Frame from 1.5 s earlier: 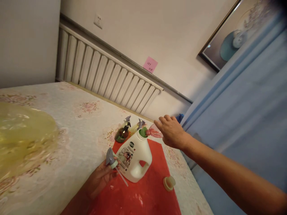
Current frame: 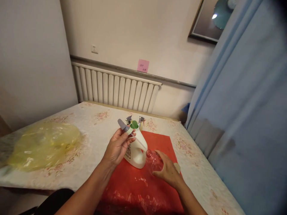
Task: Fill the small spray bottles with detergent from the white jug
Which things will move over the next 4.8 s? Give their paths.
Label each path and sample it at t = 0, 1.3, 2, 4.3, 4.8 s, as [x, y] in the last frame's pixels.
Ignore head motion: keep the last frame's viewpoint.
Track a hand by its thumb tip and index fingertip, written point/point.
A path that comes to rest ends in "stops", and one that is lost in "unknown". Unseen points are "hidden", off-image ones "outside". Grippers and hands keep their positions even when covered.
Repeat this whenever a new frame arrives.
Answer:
clear pink spray bottle: [154, 162] [157, 169] [164, 162] [145, 135] [145, 135]
grey spray nozzle with tube: [125, 127] [149, 149] [157, 145] [144, 126] [144, 126]
white towel: hidden hidden hidden [100, 198] [127, 213]
left hand: [130, 132]/[129, 127] [158, 156]/[159, 151] [163, 157]/[160, 142] [86, 179]/[87, 165] [96, 191]/[117, 182]
right hand: [155, 171]/[154, 150] [155, 176]/[156, 155] [158, 169]/[161, 150] [140, 174]/[139, 173] [150, 188]/[143, 179]

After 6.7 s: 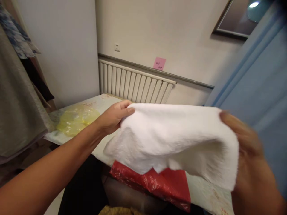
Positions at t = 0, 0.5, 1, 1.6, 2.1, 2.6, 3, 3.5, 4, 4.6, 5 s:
white towel: [175, 140] [140, 157] [149, 155] [161, 156] [161, 160] [143, 193] [144, 168] stops
left hand: [138, 109]/[134, 110] [134, 106]/[132, 104] [127, 114]/[127, 112] [124, 131]/[129, 126] [118, 139]/[119, 138] [108, 162]/[106, 164] [127, 143]/[128, 143] [143, 166]/[146, 157] [143, 165]/[146, 157] [137, 164]/[140, 154] [133, 163]/[135, 153]

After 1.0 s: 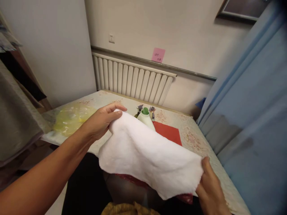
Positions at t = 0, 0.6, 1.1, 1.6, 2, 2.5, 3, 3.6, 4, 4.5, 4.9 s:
white towel: [150, 156] [162, 156] [163, 161] [145, 195] [146, 165] stops
left hand: [124, 113]/[124, 110] [122, 131]/[127, 126] [116, 140]/[117, 139] [107, 164]/[105, 166] [127, 141]/[128, 141] [144, 163]/[147, 154] [144, 163]/[147, 154] [139, 162]/[141, 152] [134, 161]/[136, 151] [136, 159]/[139, 150] [139, 165]/[142, 155]
right hand: [198, 156]/[186, 154] [204, 159]/[205, 153] [212, 169]/[214, 162] [200, 189]/[198, 188] [177, 159]/[177, 156] [146, 167]/[146, 155] [145, 167]/[147, 155] [148, 169]/[150, 157] [158, 174]/[160, 162] [156, 170]/[159, 160] [149, 171]/[150, 160]

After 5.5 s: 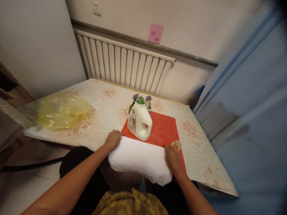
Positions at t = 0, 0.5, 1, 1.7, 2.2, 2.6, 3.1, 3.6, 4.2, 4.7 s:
white towel: [141, 159] [142, 167] [151, 164] [140, 158] [140, 157] [140, 158] [141, 158] [140, 158] [141, 157] [140, 154]
left hand: [120, 137]/[123, 135] [109, 154]/[109, 158] [105, 135]/[104, 138] [106, 169]/[109, 168] [110, 158]/[110, 155] [116, 144]/[114, 143] [113, 144]/[114, 145] [112, 143]/[119, 138] [114, 143]/[115, 143] [119, 138]/[122, 132]
right hand: [169, 150]/[165, 146] [176, 170]/[173, 171] [201, 163]/[201, 164] [172, 181]/[169, 178] [172, 158]/[169, 154] [166, 152]/[163, 150] [167, 155]/[166, 156] [168, 156]/[166, 158] [171, 159]/[170, 160] [163, 144]/[161, 139]

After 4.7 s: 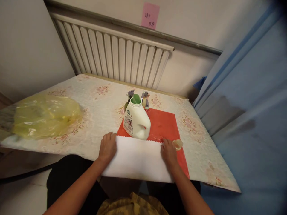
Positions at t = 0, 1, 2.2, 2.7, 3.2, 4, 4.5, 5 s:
white towel: [138, 158] [138, 159] [141, 159] [141, 159] [141, 159] [138, 159] [138, 160] [141, 164]
left hand: [115, 142]/[118, 135] [125, 155]/[127, 148] [158, 127]/[159, 141] [157, 127]/[158, 141] [157, 129]/[158, 142] [108, 171]/[104, 173] [108, 171]/[105, 173] [118, 163]/[115, 163]
right hand: [163, 145]/[161, 139] [151, 156]/[151, 148] [174, 132]/[166, 144] [173, 132]/[166, 144] [172, 133]/[166, 145] [174, 175]/[173, 178] [170, 177]/[173, 180] [168, 166]/[168, 164]

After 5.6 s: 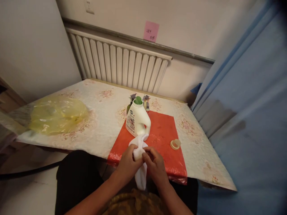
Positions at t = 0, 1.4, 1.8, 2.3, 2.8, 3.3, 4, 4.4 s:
white towel: [140, 159] [131, 169] [125, 153] [126, 154] [126, 150] stops
left hand: [144, 156]/[140, 152] [118, 149]/[117, 151] [118, 136]/[118, 131] [124, 145]/[126, 137] [123, 139]/[125, 137] stops
right hand: [144, 153]/[141, 152] [150, 155]/[150, 152] [141, 148]/[142, 140] [130, 156]/[132, 146] [131, 157]/[131, 146] [129, 157]/[130, 145] [151, 139]/[149, 139] [151, 122]/[153, 118]

